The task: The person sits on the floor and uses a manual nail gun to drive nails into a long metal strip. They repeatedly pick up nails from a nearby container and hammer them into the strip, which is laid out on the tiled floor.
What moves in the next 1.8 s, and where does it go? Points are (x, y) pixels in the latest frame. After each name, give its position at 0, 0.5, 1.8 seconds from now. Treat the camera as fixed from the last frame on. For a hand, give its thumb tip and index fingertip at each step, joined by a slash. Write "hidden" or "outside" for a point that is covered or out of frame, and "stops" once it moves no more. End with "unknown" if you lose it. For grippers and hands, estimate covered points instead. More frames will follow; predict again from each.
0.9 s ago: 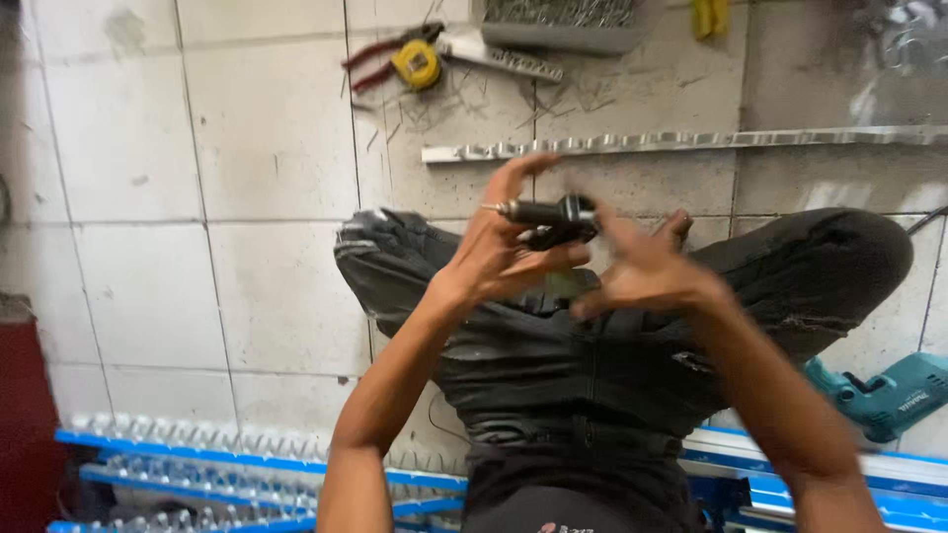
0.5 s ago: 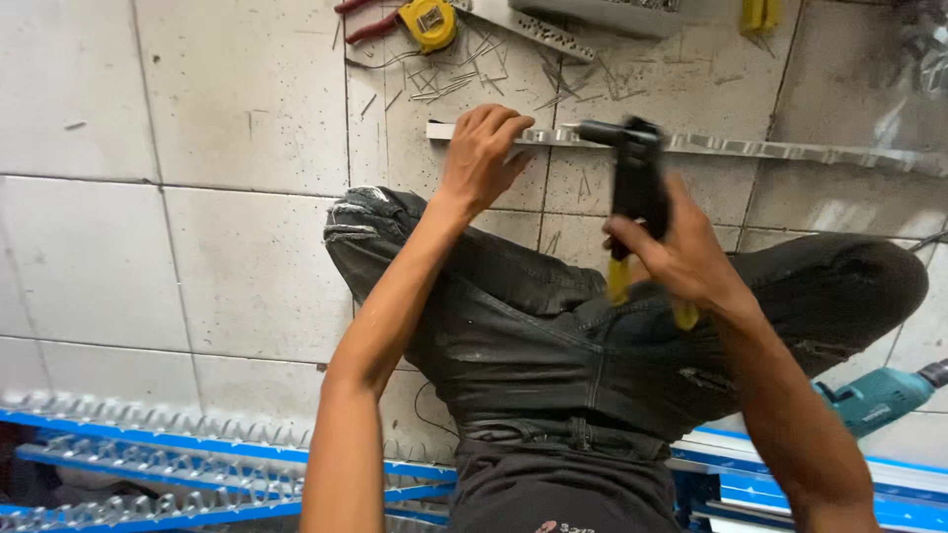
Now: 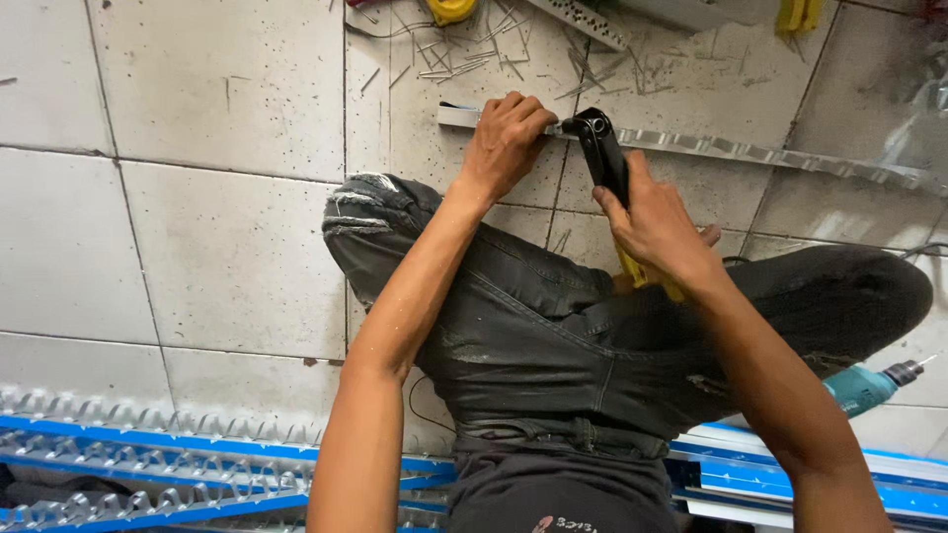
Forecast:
black rivet gun with yellow handles: (612, 181) (611, 157) (563, 184)
left hand: (537, 125)/(551, 123) (545, 133)/(549, 124) (528, 141)/(568, 166)
right hand: (598, 195)/(616, 174) (618, 195)/(625, 167) (561, 239)/(581, 221)

